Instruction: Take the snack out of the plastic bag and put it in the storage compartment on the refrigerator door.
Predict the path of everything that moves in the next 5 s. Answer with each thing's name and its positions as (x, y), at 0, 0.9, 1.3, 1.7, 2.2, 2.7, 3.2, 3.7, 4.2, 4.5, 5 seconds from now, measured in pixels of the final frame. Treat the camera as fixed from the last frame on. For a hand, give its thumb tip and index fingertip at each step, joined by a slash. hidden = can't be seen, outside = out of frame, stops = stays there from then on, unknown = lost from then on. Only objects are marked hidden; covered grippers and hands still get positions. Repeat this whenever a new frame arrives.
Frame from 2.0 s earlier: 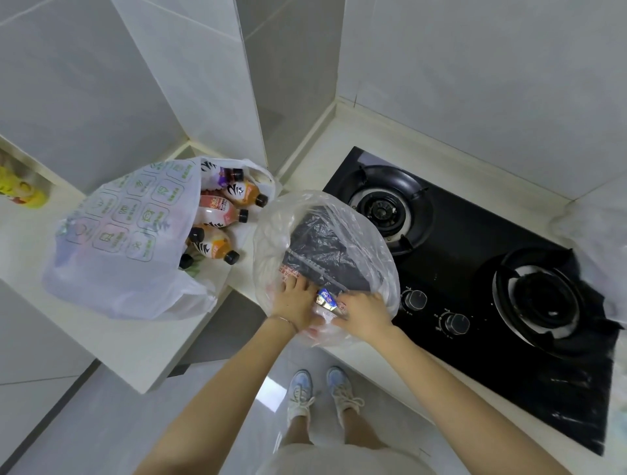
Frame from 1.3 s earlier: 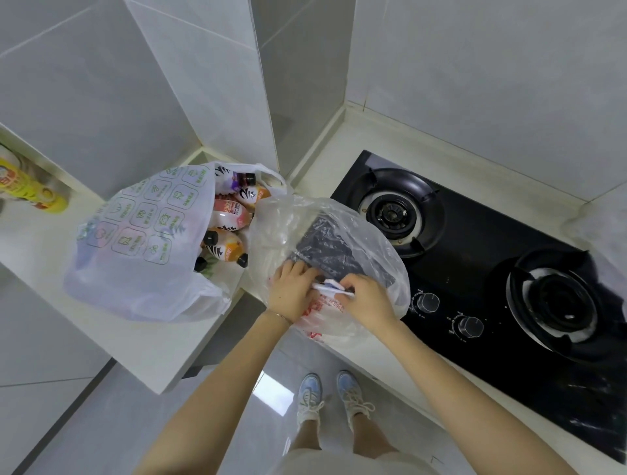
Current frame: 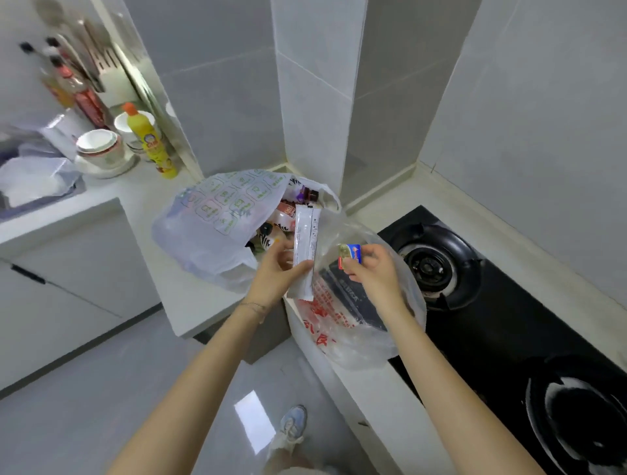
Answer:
long white snack packet: (305, 251) outside hidden hidden hidden hidden hidden hidden hidden hidden hidden
small blue and yellow snack packet: (350, 256) outside hidden hidden hidden hidden hidden hidden hidden hidden hidden
left hand: (312, 260)/(303, 247) outside unknown
right hand: (345, 258)/(354, 250) outside unknown

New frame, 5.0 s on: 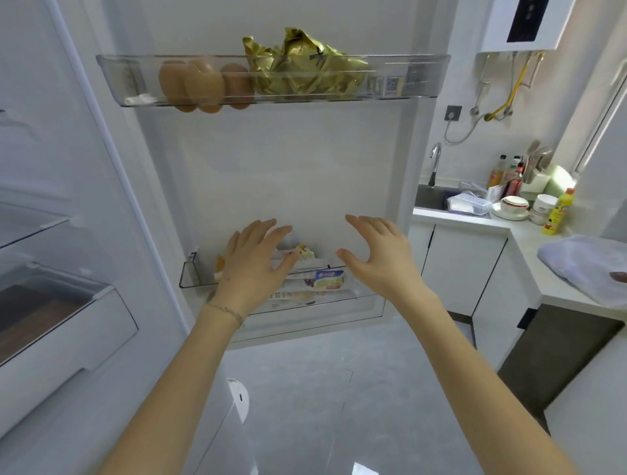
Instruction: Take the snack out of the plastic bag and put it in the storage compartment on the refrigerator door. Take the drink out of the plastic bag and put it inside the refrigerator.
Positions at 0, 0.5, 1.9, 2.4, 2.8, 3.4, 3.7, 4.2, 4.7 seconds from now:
left hand: (296, 252)/(290, 228) (442, 265)/(429, 221) outside outside outside outside outside outside outside
right hand: (342, 248)/(349, 214) (463, 269)/(486, 227) outside outside outside outside outside outside outside

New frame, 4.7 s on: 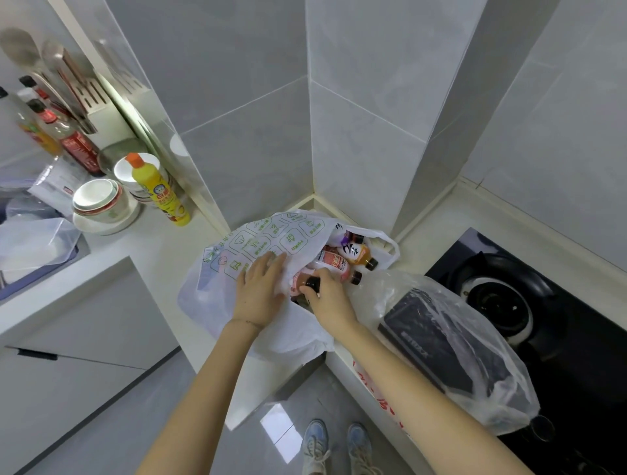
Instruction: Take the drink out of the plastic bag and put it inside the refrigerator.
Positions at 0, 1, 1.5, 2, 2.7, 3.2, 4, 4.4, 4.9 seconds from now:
pink drink bottle with black cap: (304, 282) (299, 268) (235, 264) (198, 356) (219, 370) stops
pink drink bottle with black cap: (333, 264) (333, 264) hidden hidden (333, 268) (335, 266) (328, 254) (326, 266) (282, 271)
left hand: (281, 288)/(280, 252) (320, 273)/(306, 246) (254, 264)/(216, 234) (219, 358)/(179, 338) (243, 378)/(200, 345) (311, 294)/(309, 268) (341, 265)/(327, 236) (346, 274)/(322, 240) (231, 316)/(212, 275)
right hand: (306, 285)/(314, 277) (300, 251)/(308, 223) (296, 236)/(292, 223) (303, 281)/(321, 266) (323, 291)/(344, 260) (338, 291)/(348, 270) (330, 252)/(336, 230) (316, 299)/(311, 240) (257, 305)/(263, 256)

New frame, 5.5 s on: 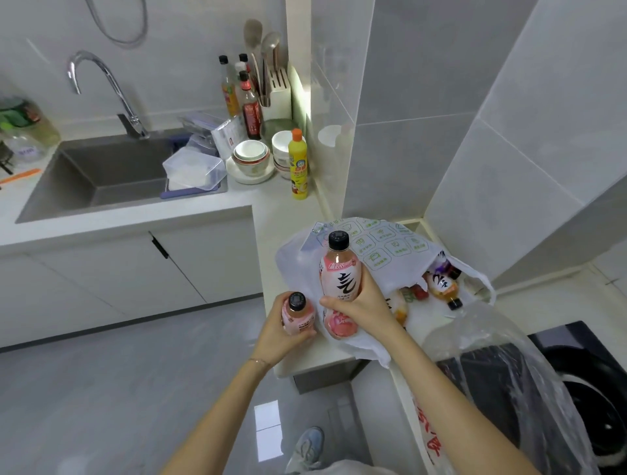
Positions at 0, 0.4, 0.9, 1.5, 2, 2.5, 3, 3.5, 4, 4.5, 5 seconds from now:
pink drink bottle with black cap: (299, 317) (294, 308) (255, 337) hidden hidden hidden hidden hidden hidden hidden hidden
pink drink bottle with black cap: (340, 286) (341, 284) (329, 305) outside hidden hidden hidden hidden hidden hidden hidden
left hand: (314, 336)/(299, 299) (307, 326)/(293, 296) (280, 341)/(250, 304) unknown
right hand: (320, 302)/(337, 266) (320, 299)/(341, 256) (305, 329)/(322, 273) outside unknown

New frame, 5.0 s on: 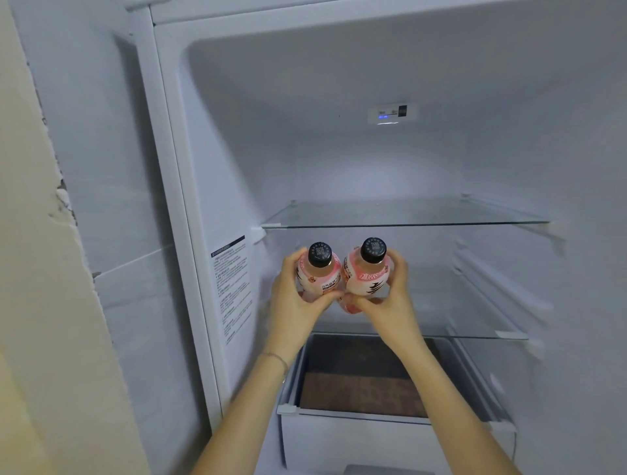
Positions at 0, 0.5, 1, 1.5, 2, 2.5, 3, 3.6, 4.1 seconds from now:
pink drink bottle with black cap: (319, 273) (328, 299) (330, 299) (310, 269) (309, 262) (305, 269) stops
pink drink bottle with black cap: (366, 275) (373, 275) (381, 287) (397, 291) (370, 278) (339, 268) (334, 272) stops
left hand: (343, 293)/(312, 252) (361, 313)/(331, 271) (364, 331)/(340, 277) (319, 293)/(313, 270) (332, 294)/(318, 266) (353, 356)/(335, 316) (353, 350)/(336, 310) (350, 341)/(334, 303) (349, 343)/(331, 304)
right hand: (341, 294)/(375, 249) (350, 297)/(379, 259) (363, 309)/(395, 268) (381, 305)/(413, 273) (367, 283)/(383, 258) (325, 276)/(341, 256) (312, 301)/(335, 264) (329, 294)/(340, 260) (334, 288)/(351, 261)

